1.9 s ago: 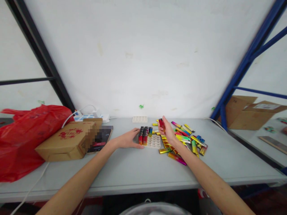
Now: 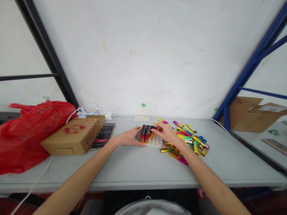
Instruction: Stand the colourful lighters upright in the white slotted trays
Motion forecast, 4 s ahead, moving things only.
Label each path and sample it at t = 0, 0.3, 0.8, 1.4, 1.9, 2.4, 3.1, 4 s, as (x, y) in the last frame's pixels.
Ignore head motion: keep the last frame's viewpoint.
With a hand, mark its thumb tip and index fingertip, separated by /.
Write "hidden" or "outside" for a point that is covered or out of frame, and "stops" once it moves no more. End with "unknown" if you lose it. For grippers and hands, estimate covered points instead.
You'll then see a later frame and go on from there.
silver and gold lighter: hidden hidden hidden (159, 130) (163, 122) (160, 123) (160, 124) (152, 132)
right hand: (151, 129)/(157, 132) (151, 130)/(156, 132) (153, 127)/(156, 133) (157, 129)/(156, 129) (161, 117)/(163, 122) (156, 120)/(162, 128) (156, 122)/(157, 128) (152, 129)/(156, 133)

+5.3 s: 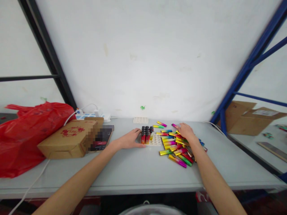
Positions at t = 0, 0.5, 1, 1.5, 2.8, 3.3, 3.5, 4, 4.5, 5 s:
magenta and gold lighter: (176, 127) (170, 121) (163, 123) (164, 127) (158, 131) (153, 135) stops
silver and gold lighter: (188, 131) (188, 131) (188, 131) (188, 131) (188, 131) (188, 131) (188, 131) (188, 131) (185, 129) (180, 121)
right hand: (179, 126)/(178, 126) (171, 123)/(170, 123) (159, 123)/(159, 124) (157, 122)/(162, 131) (153, 131)/(157, 136) (150, 134)/(157, 140) (149, 137)/(155, 140) (167, 125)/(167, 128) (183, 130)/(184, 131) (178, 119)/(177, 120)

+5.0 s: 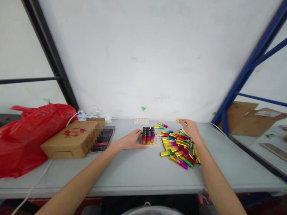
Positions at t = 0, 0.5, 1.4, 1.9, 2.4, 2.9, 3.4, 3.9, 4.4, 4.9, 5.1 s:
silver and gold lighter: (181, 121) (165, 128) (163, 129) (159, 130) (152, 140) stops
green and gold lighter: (159, 127) (159, 127) (159, 127) (159, 127) (159, 127) (159, 127) (159, 127) (161, 130) (166, 124) (164, 128) (163, 129)
left hand: (147, 148)/(145, 135) (147, 148)/(146, 134) (147, 148)/(146, 135) (147, 148)/(146, 135) (147, 148)/(147, 134) (147, 148)/(146, 135) (147, 148)/(145, 134) (147, 148)/(145, 135) (147, 148)/(146, 135) (141, 148)/(143, 133) (142, 150)/(144, 134)
right hand: (179, 120)/(178, 120) (163, 121)/(163, 131) (161, 122)/(164, 133) (154, 129)/(160, 134) (148, 138)/(156, 139) (148, 139)/(160, 141) (162, 130)/(160, 125) (163, 130)/(161, 128) (161, 122)/(164, 126) (159, 120)/(162, 131) (159, 122)/(163, 132)

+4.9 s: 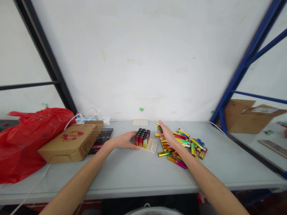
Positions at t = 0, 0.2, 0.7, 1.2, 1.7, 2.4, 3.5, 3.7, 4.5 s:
green and gold lighter: (160, 128) (159, 130) (158, 127) (151, 136) stops
right hand: (156, 121)/(160, 132) (157, 123)/(161, 133) (158, 121)/(153, 128) (153, 132)/(150, 132) (154, 138)/(150, 131) (152, 135)/(152, 131) (165, 129)/(162, 129) (164, 130)/(164, 129) (163, 126)/(166, 126)

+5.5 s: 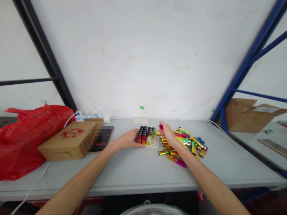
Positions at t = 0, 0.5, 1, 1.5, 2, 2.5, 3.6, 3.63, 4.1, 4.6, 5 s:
magenta and gold lighter: (161, 127) (161, 127) (159, 126) (153, 133) stops
red and gold lighter: (160, 134) (160, 134) (160, 134) (160, 134) (160, 134) (160, 134) (164, 125) (164, 125) (162, 126) (162, 126) (159, 129)
right hand: (158, 120)/(163, 131) (159, 119)/(161, 131) (155, 125)/(157, 128) (152, 133)/(153, 133) (152, 137)/(156, 139) (160, 131)/(161, 131) (163, 119)/(164, 121) (164, 118)/(164, 121) (155, 123)/(160, 129) (156, 125)/(161, 131) (154, 127)/(157, 132)

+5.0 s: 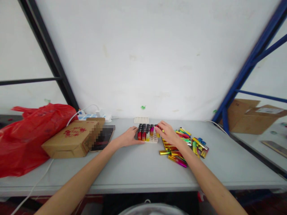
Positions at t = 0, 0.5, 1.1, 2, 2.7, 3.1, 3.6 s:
red and gold lighter: (160, 128) (153, 131) stops
blue and gold lighter: (181, 133) (181, 133) (181, 133) (183, 129) (174, 123) (162, 123) (163, 125)
right hand: (155, 127)/(158, 131) (153, 130)/(157, 135) (152, 133)/(154, 134) (184, 131)/(182, 130) (172, 120)/(172, 120) (159, 123)/(159, 121) (157, 122)/(160, 130)

